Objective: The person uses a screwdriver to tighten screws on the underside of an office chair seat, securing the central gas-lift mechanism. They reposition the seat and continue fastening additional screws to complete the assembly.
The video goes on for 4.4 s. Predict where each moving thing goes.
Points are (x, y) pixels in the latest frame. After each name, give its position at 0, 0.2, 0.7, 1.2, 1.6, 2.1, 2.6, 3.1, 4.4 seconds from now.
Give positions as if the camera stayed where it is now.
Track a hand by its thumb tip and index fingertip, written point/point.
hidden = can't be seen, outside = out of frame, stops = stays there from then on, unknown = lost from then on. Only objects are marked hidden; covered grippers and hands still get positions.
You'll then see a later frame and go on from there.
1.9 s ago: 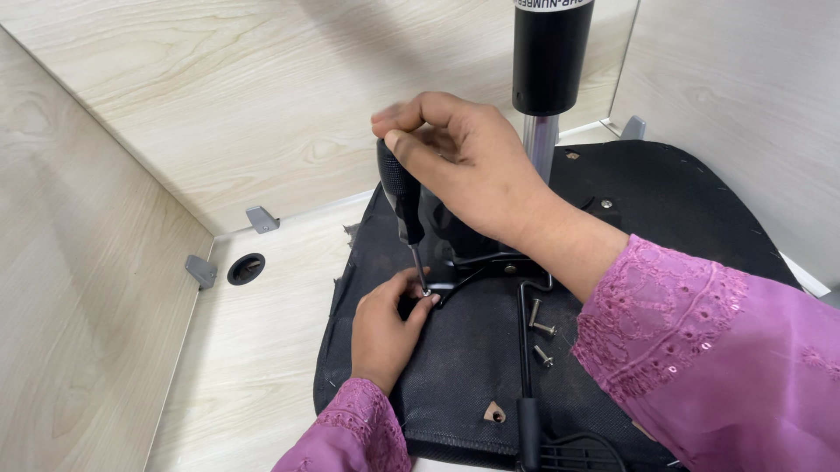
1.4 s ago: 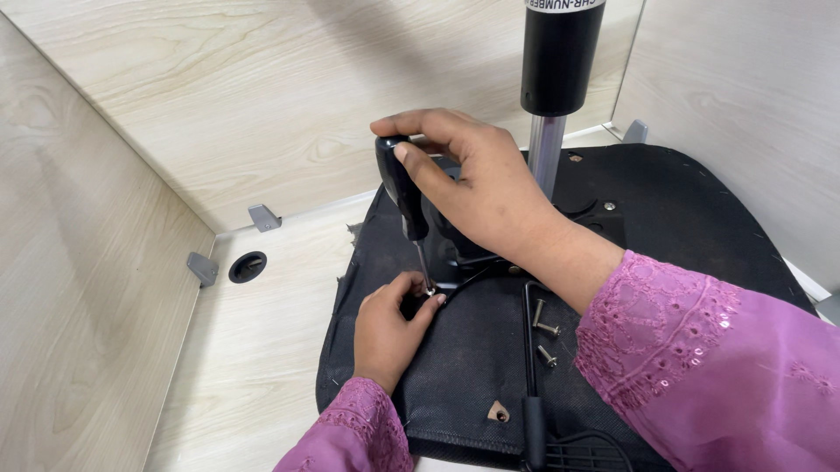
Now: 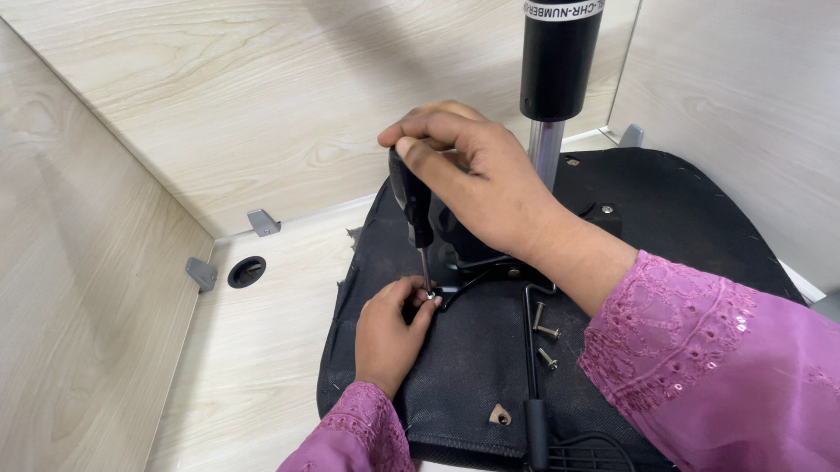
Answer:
left hand: (435, 301)/(425, 289) (434, 301)/(427, 287) (444, 298)/(431, 291) (435, 297)/(429, 276) (437, 296)/(434, 281) (433, 295)/(431, 273) (442, 299)/(433, 288) (436, 299)/(438, 280) (435, 218)/(401, 183)
right hand: (390, 158)/(381, 144) (383, 177)/(375, 144) (388, 184)/(397, 155) (384, 190)/(379, 151) (374, 179)/(371, 154) (386, 169)/(375, 147) (387, 165)/(389, 149) (383, 181)/(388, 148) (412, 173)/(395, 131)

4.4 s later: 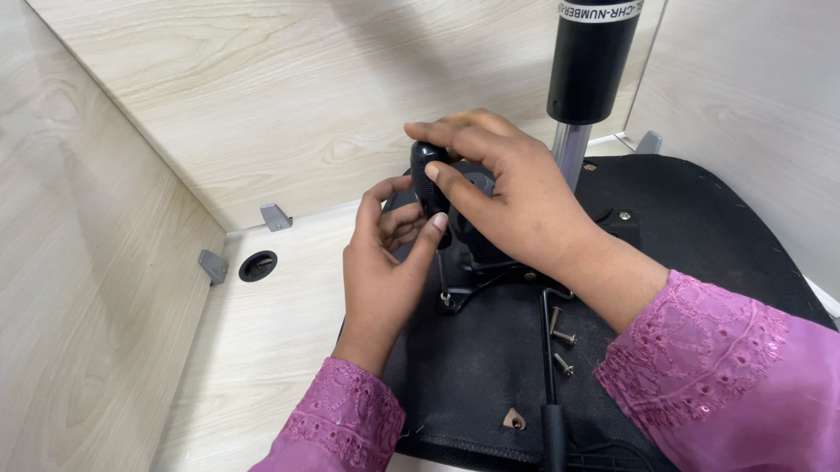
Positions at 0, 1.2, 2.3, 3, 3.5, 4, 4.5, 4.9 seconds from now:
left hand: (447, 220)/(414, 184) (457, 212)/(419, 178) (441, 196)/(402, 155) (443, 196)/(409, 161) (440, 195)/(410, 152) (437, 193)/(410, 158) (451, 198)/(404, 157) (452, 193)/(413, 159)
right hand: (428, 175)/(413, 133) (420, 178)/(421, 150) (412, 174)/(407, 151) (418, 178)/(414, 152) (423, 180)/(409, 154) (421, 176)/(405, 142) (430, 161)/(406, 148) (423, 169)/(417, 155)

